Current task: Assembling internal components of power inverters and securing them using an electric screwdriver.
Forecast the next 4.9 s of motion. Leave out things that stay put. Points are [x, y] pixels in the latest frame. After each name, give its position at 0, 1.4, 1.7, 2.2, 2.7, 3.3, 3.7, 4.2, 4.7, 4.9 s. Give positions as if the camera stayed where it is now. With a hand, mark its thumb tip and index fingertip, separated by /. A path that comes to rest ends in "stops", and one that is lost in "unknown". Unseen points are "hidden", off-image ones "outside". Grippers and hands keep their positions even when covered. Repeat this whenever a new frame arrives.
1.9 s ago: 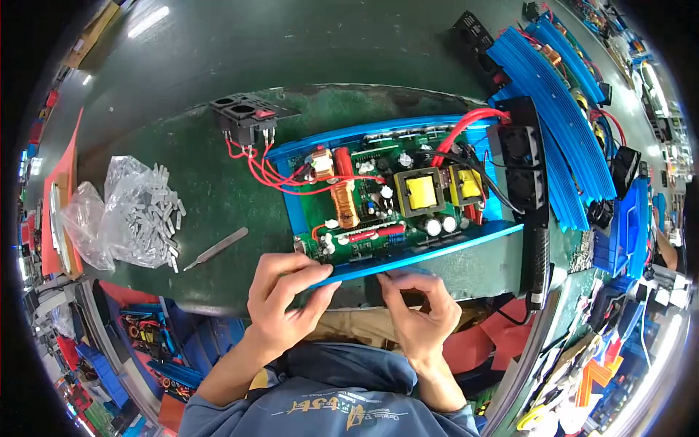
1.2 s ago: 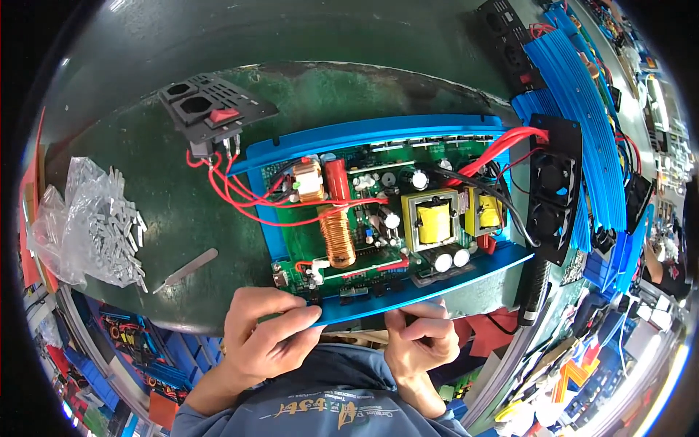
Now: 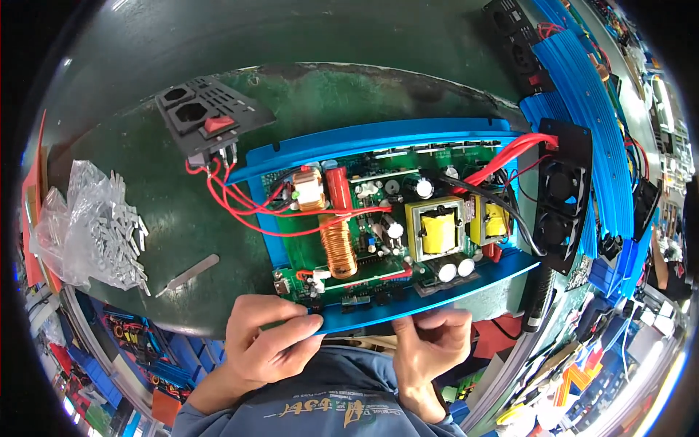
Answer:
blue open inverter chassis with circuit board: [388, 222] [420, 234] [420, 234] [427, 239] [434, 248] [433, 256] [442, 309] outside hidden hidden
black electric screwdriver: [540, 295] [458, 346] [377, 353] [383, 355] [394, 375] [394, 372] [404, 374] [449, 378] [591, 324] [591, 324]
black end panel with two fans: hidden hidden hidden hidden hidden hidden hidden [581, 11] [581, 11] outside
left hand: [315, 328]/[308, 323] [287, 315]/[281, 282] [349, 294]/[352, 276] [332, 263]/[344, 250] [350, 297]/[361, 286] [350, 329]/[367, 302] [363, 304]/[373, 294] [203, 80]/[184, 58] outside outside
right hand: [386, 311]/[421, 325] [403, 381]/[414, 356] [356, 379]/[373, 350] [363, 377]/[377, 345] [412, 360]/[348, 372] [417, 370]/[352, 364] [424, 372]/[381, 356] [417, 366]/[434, 339] [481, 290]/[502, 276] [461, 282]/[477, 269]

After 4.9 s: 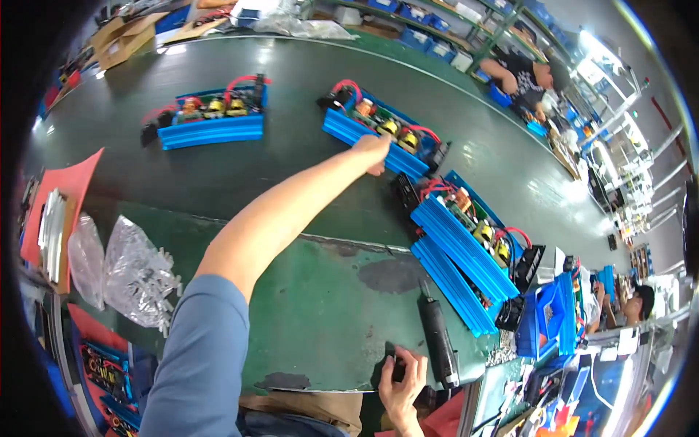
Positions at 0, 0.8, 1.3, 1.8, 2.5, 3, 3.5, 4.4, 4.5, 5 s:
blue open inverter chassis with circuit board: [382, 137] [336, 143] [311, 330] [320, 309] [322, 310] [314, 313] [309, 309] [316, 309] stops
black end panel with two fans: [438, 156] [361, 192] [245, 397] [231, 334] [236, 329] [232, 326] [231, 315] [233, 306] [259, 308] [232, 299]
black end panel with power sockets: hidden hidden [379, 261] [398, 288] [406, 294] [406, 304] [419, 284] [407, 293] stops
left hand: [388, 135]/[382, 157] [308, 139]/[296, 157] [258, 315]/[252, 305] [287, 272]/[292, 265] [281, 277]/[295, 266] [291, 282]/[299, 270] [295, 270]/[303, 259] [237, 336]/[221, 306] [253, 345]/[239, 307] [229, 338]/[220, 314]
right hand: [387, 362]/[396, 351] [487, 296]/[494, 283] [415, 346]/[421, 334] [403, 325]/[414, 303] [404, 328]/[420, 299] [410, 334]/[414, 316] [429, 328]/[436, 316] [349, 359]/[343, 350] [349, 359]/[342, 350] [386, 358]/[401, 346]

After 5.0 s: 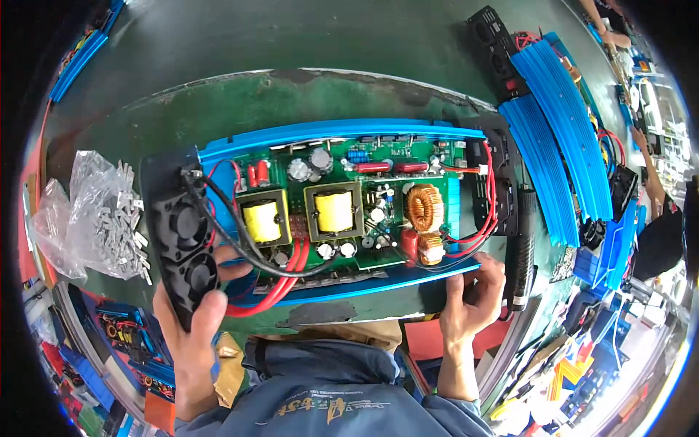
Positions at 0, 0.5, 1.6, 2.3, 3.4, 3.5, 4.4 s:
blue open inverter chassis with circuit board: [349, 213] [343, 212] [342, 200] stops
metal tweezers: hidden hidden [284, 372] [457, 297] outside [415, 11] [205, 330]
left hand: [212, 292]/[197, 243] [176, 300]/[170, 256] [270, 375]/[258, 357] [329, 339]/[340, 335] [331, 352]/[329, 351] [290, 359]/[279, 361] [212, 338]/[225, 337]
right hand: [449, 269]/[472, 256] [440, 271]/[464, 259] [311, 412]/[310, 374] [428, 302]/[444, 281] outside [348, 99]/[338, 82] [125, 230]/[123, 222]

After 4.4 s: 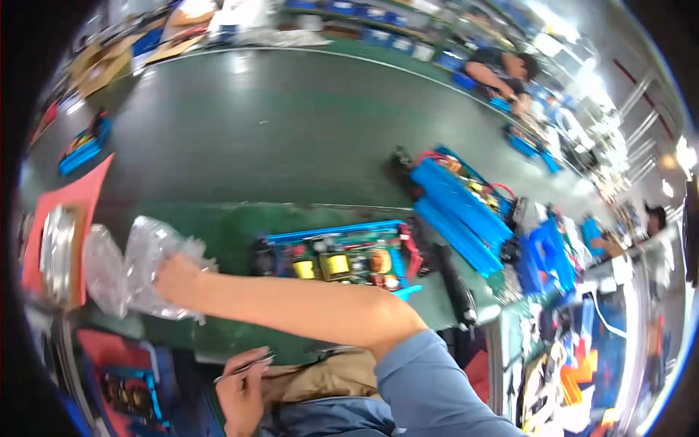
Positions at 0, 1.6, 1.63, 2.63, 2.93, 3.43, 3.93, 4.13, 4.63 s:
black electric screwdriver: [455, 284] [455, 284] [455, 284] [344, 369] [343, 367] [355, 376] [348, 365] stops
metal tweezers: [246, 367] [327, 309] [324, 308] [321, 288] [322, 287] [323, 292] [319, 284] stops
left hand: [255, 367]/[266, 368] [337, 315]/[332, 304] [335, 313]/[331, 303] [329, 290]/[327, 279] [329, 289]/[328, 277] [329, 294]/[329, 281] [326, 289]/[324, 274] stops
right hand: [173, 292]/[172, 286] [432, 311]/[443, 294] [445, 308]/[458, 292] [354, 402]/[363, 377] [352, 400]/[360, 375] [392, 381]/[353, 394] [381, 383]/[359, 376] stops

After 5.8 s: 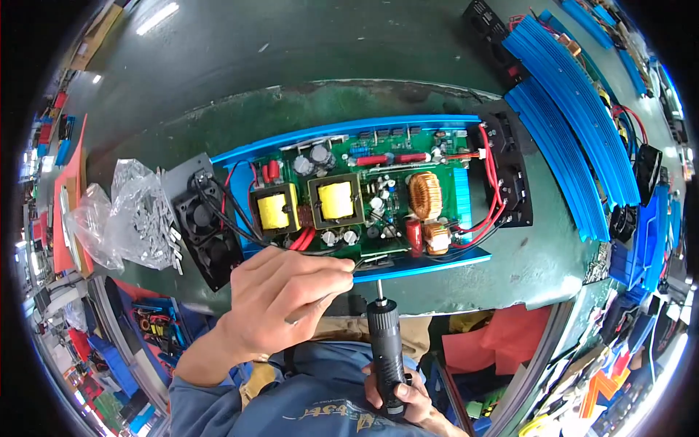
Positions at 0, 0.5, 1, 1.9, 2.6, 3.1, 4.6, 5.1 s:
blue open inverter chassis with circuit board: [349, 202] [349, 202] [349, 202] [349, 202] [349, 202] [349, 202] [369, 190] [366, 193]
black electric screwdriver: [387, 352] [379, 348] [378, 346] [377, 348] [457, 348] [541, 262] [537, 277] [537, 277]
metal tweezers: [325, 293] [326, 310] [326, 326] [320, 339] hidden hidden hidden hidden
black end panel with two fans: [204, 226] [204, 226] [204, 226] [204, 226] [204, 226] [190, 242] [223, 210] [218, 232]
left hand: [340, 283]/[339, 280] [336, 290]/[351, 263] [332, 293]/[347, 261] [322, 296]/[344, 262] [154, 244]/[141, 212] [168, 254]/[146, 228] [249, 225]/[203, 170] [236, 257]/[215, 221]
right hand: [396, 388]/[361, 366] [372, 386]/[352, 364] [372, 386]/[353, 364] [399, 369]/[353, 369] [435, 388]/[433, 356] [518, 319]/[543, 289] [440, 261]/[431, 254] [354, 297]/[321, 299]

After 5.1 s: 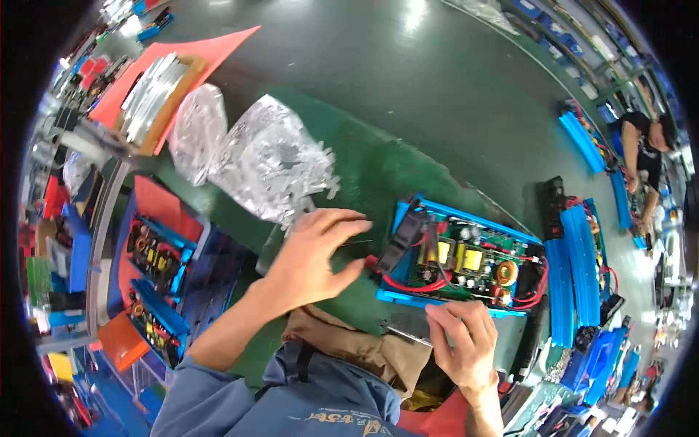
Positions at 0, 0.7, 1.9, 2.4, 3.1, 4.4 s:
blue open inverter chassis with circuit board: [467, 260] [467, 260] [461, 279] [471, 270] [464, 263] [464, 265]
black electric screwdriver: [529, 342] [528, 331] [419, 364] [411, 363] [410, 368] [419, 372]
left hand: [351, 260]/[360, 226] [319, 190]/[322, 189] [432, 280]/[438, 274] [445, 291]/[441, 284] [430, 299]/[432, 290] [400, 264]/[416, 227]
right hand: [431, 321]/[429, 311] [508, 352]/[531, 343] [396, 384]/[394, 370] [411, 383]/[376, 379] [421, 384]/[369, 379] [431, 391]/[398, 373]

